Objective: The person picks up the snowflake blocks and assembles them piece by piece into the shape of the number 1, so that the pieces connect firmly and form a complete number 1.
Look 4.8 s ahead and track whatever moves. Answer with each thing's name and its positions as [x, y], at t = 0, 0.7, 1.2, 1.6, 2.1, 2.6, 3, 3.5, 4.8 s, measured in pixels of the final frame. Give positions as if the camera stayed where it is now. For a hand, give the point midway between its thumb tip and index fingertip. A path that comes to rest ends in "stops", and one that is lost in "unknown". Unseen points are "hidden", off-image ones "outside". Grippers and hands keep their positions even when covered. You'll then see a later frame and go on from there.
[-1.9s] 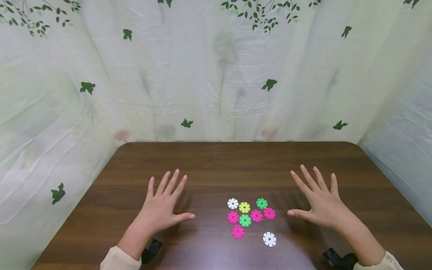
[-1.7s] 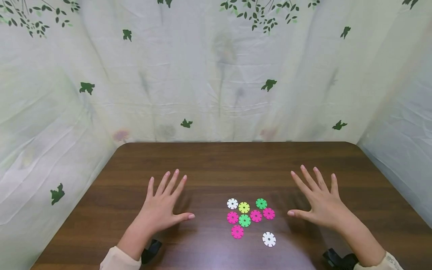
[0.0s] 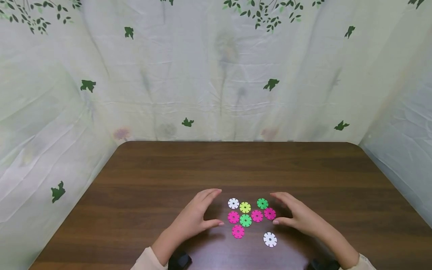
pink snowflake block: [234, 218] [234, 217] [232, 212] [230, 197] [236, 198] [237, 199] [238, 200] [238, 200] [225, 199]
pink snowflake block: [270, 214] [269, 214] [269, 212] [259, 199] [248, 194] [248, 196] [248, 198] [247, 194] [236, 196]
left hand: [217, 206] [227, 218] [226, 211] [224, 198] [230, 199] [231, 200] [232, 201] [234, 198] [232, 197]
right hand: [265, 207] [262, 215] [262, 211] [254, 201] [242, 196] [242, 199] [240, 200] [242, 195] [260, 232]

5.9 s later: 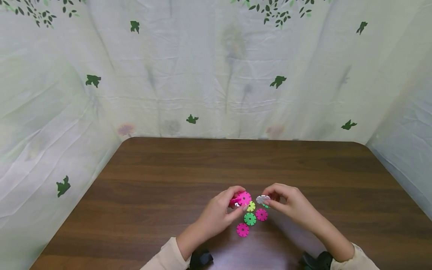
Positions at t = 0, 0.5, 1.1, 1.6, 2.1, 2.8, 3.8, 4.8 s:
pink snowflake block: [234, 201] [235, 203] [238, 205] [237, 207] [236, 207] [232, 210] [225, 202] [231, 211]
pink snowflake block: [244, 199] [245, 200] [246, 205] [246, 206] [246, 206] [239, 207] [232, 200] [237, 208]
white snowflake block: [263, 200] [257, 197] [256, 201] [255, 202] [255, 202] [248, 206] [240, 198] [246, 206]
green snowflake block: [267, 205] [267, 205] [267, 205] [267, 205] [267, 205] hidden [269, 202] [256, 203]
left hand: [239, 199] [240, 201] [242, 205] [241, 206] [242, 205] [243, 207] [235, 199] [241, 208]
right hand: [257, 201] [251, 199] [250, 203] [248, 205] [250, 203] [250, 201] [262, 201] [252, 205]

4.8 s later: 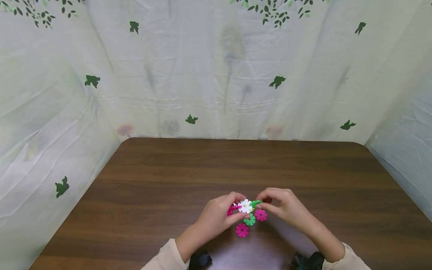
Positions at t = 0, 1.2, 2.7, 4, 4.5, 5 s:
pink snowflake block: [236, 208] hidden [226, 206] [229, 212] [228, 212] hidden
white snowflake block: [245, 206] [239, 209] [232, 203] [235, 209] [234, 210] hidden
green snowflake block: [255, 203] [249, 208] [241, 200] [244, 208] stops
pink snowflake block: [261, 215] [261, 215] [260, 203] [255, 205] [254, 205] [251, 206]

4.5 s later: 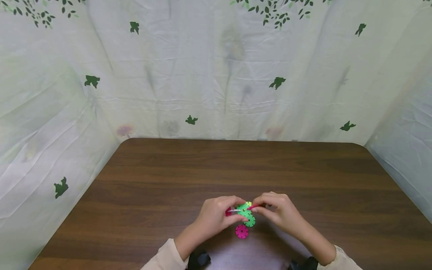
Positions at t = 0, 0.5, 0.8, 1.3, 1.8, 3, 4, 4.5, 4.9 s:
white snowflake block: [234, 211] hidden hidden hidden hidden [221, 204] [224, 207] stops
green snowflake block: [244, 210] [242, 209] [241, 210] [220, 189] [217, 188] [228, 199] [231, 203] stops
pink snowflake block: [254, 206] [251, 207] [249, 209] [229, 186] [226, 185] [238, 198] [240, 202] stops
green snowflake block: [249, 221] [249, 221] [249, 221] [249, 221] [249, 220] [252, 197] [253, 200] [251, 203] [251, 203]
left hand: [240, 212] [241, 209] [243, 209] [223, 188] [220, 186] [231, 199] [236, 203] stops
right hand: [245, 210] [244, 207] [242, 208] [245, 214] [242, 220] [247, 198] [248, 204] stops

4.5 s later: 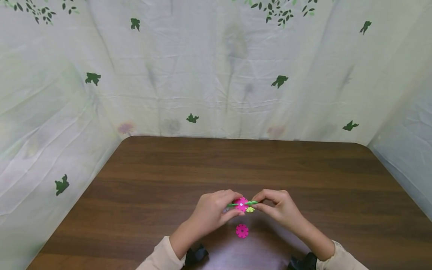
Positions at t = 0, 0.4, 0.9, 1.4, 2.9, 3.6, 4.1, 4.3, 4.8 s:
pink snowflake block: hidden hidden [199, 212] [187, 207] [188, 210] [191, 212] [194, 206] [194, 209] [185, 204]
green snowflake block: [232, 205] [233, 205] [226, 202] [220, 199] [224, 205] [226, 211] hidden hidden hidden
pink snowflake block: [242, 205] [242, 205] [240, 208] [226, 194] [230, 199] [233, 205] [233, 204] [233, 210] [224, 202]
green snowflake block: [252, 202] [252, 203] [249, 206] [236, 191] [239, 199] [242, 203] [242, 201] [241, 205] [231, 197]
yellow snowflake block: [250, 208] [250, 208] [250, 208] [250, 208] [254, 197] [252, 202] [251, 200] [249, 204] [239, 195]
left hand: [237, 205] [237, 206] [243, 208] [229, 193] [233, 200] [237, 206] [238, 201] [242, 203] [233, 195]
right hand: [248, 206] [246, 205] [243, 205] [246, 197] [249, 198] [247, 204] [246, 202] [245, 204] [241, 209]

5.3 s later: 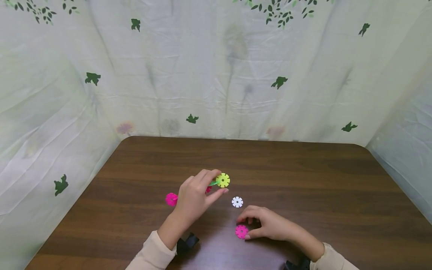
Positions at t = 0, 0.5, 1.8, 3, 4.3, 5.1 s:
pink snowflake block: [171, 200] [173, 200] [184, 209] [180, 214] [159, 208] [168, 211]
pink snowflake block: [176, 200] [178, 200] [190, 208] [189, 211] [166, 201] [178, 206]
white snowflake block: hidden hidden hidden [194, 212] hidden [182, 206]
pink snowflake block: [209, 190] [211, 193] [225, 210] hidden hidden hidden
green snowflake block: [214, 184] [217, 187] [234, 204] hidden [202, 184] [216, 198]
yellow snowflake block: [223, 180] [226, 184] [242, 203] [237, 209] [207, 179] [223, 195]
pink snowflake block: [242, 232] [243, 228] [253, 201] [247, 207] [215, 176] [231, 192]
white snowflake block: [237, 202] [237, 202] hidden hidden [238, 204] [247, 191]
left hand: [218, 182] [220, 185] [237, 204] [240, 207] [209, 178] [225, 193]
right hand: [234, 230] [235, 228] [247, 205] [241, 207] [231, 203] [242, 191]

